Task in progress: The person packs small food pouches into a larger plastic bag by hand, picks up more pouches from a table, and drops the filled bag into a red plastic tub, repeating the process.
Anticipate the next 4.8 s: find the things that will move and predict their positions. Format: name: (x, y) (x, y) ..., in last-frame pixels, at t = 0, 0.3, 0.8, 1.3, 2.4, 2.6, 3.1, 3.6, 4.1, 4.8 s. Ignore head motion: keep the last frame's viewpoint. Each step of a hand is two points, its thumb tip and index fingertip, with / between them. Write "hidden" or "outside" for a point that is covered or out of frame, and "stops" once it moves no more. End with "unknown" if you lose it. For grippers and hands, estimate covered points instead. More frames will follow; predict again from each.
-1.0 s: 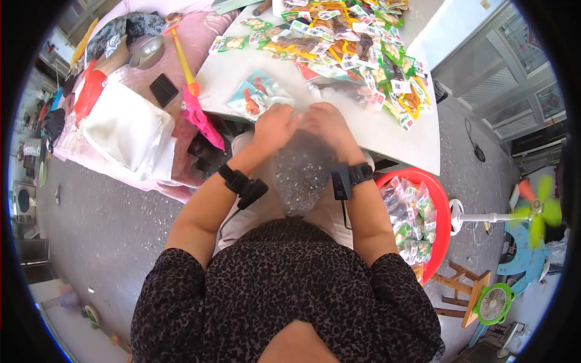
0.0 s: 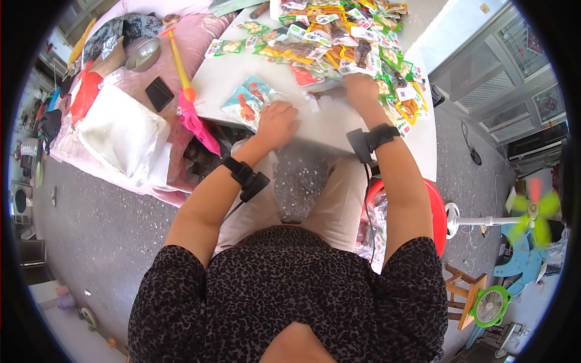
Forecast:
clear plastic bag: (307, 141) (309, 143) (301, 170) (300, 175) (295, 177) (295, 177) (295, 172) (295, 169) (302, 147) (308, 179)
blue and white food pouch: (329, 83) (328, 83) (316, 164) (318, 139) (309, 140) (284, 118) (273, 111) (272, 112) (293, 112) (312, 167)
blue and white food pouch: (251, 102) (251, 102) (251, 102) (251, 102) (251, 102) (251, 102) (251, 102) (245, 123) (288, 118) (308, 177)
left hand: (296, 123)/(296, 113) (302, 118)/(299, 109) (313, 144)/(328, 131) (319, 133)/(319, 132) (289, 133)/(285, 131) (291, 135)/(287, 135) (293, 140)/(290, 139) (284, 153)/(287, 138) (275, 117)/(276, 113) (285, 144)/(292, 135)
right hand: (353, 84)/(352, 81) (362, 91)/(362, 89) (342, 136)/(345, 127) (333, 167)/(328, 155) (327, 142)/(323, 135) (311, 122)/(304, 113) (296, 129)/(294, 128) (315, 132)/(313, 130) (332, 124)/(341, 110) (341, 142)/(342, 141)

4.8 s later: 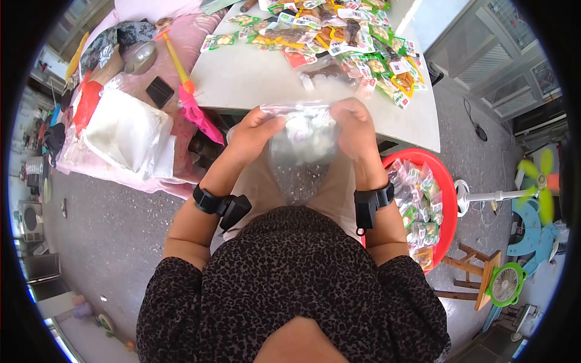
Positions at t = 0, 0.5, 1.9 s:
clear plastic bag: (305, 147) (310, 173) (416, 203)
blue and white food pouch: (307, 132) (307, 168) (425, 203)
blue and white food pouch: (301, 138) (354, 174) hidden
left hand: (280, 115)/(285, 107) (293, 151)/(298, 147) (283, 157)/(284, 156)
right hand: (334, 108)/(334, 108) (328, 169)/(327, 156) (436, 212)/(434, 214)

